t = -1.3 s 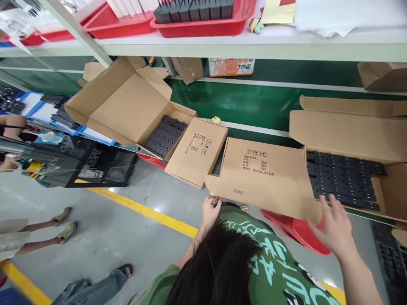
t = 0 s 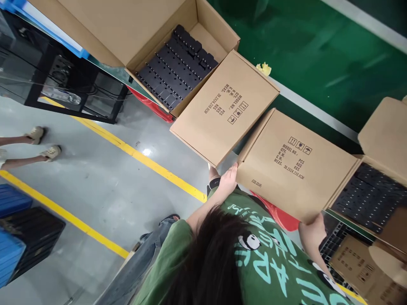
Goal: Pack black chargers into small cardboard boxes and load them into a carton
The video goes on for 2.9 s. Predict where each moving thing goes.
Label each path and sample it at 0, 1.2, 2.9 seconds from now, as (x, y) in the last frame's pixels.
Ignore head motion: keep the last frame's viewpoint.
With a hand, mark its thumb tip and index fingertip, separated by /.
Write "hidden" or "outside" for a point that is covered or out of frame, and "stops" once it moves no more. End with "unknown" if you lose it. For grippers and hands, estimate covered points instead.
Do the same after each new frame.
small printed cardboard box: (294, 168) (286, 162) (311, 170)
right hand: (303, 221)/(310, 212) (286, 205)/(294, 194) outside/(370, 208)

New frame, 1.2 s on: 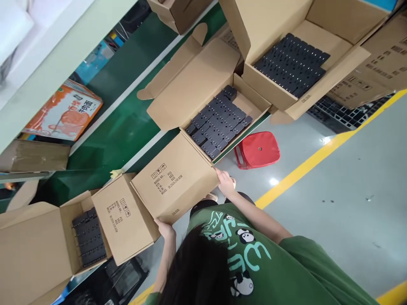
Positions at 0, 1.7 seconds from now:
small printed cardboard box: (175, 180) (167, 181)
right hand: (222, 180)/(214, 169) (185, 151)/(197, 155)

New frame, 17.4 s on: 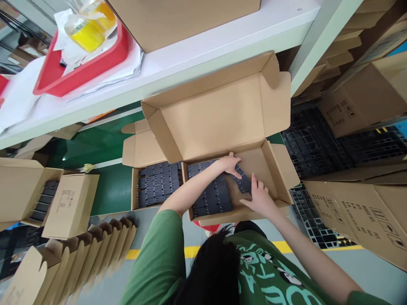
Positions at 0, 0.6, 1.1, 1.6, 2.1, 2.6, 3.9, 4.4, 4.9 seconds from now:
row of black chargers: (241, 178) (243, 176) (180, 211) (110, 251) (57, 250) (31, 195) hidden (68, 178) hidden
right hand: (243, 198)/(253, 174) (243, 182)/(251, 176) unknown

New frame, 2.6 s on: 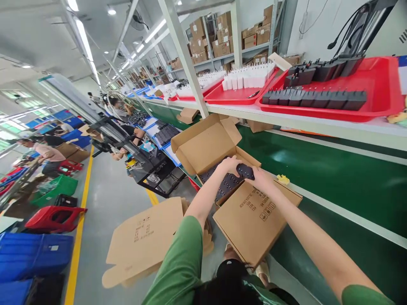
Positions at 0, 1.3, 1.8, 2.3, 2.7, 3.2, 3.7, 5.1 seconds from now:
row of black chargers: (245, 171) hidden (240, 163) hidden hidden hidden hidden hidden
right hand: (247, 178)/(252, 172) (249, 169)/(251, 169) (268, 225)/(268, 223) outside unknown

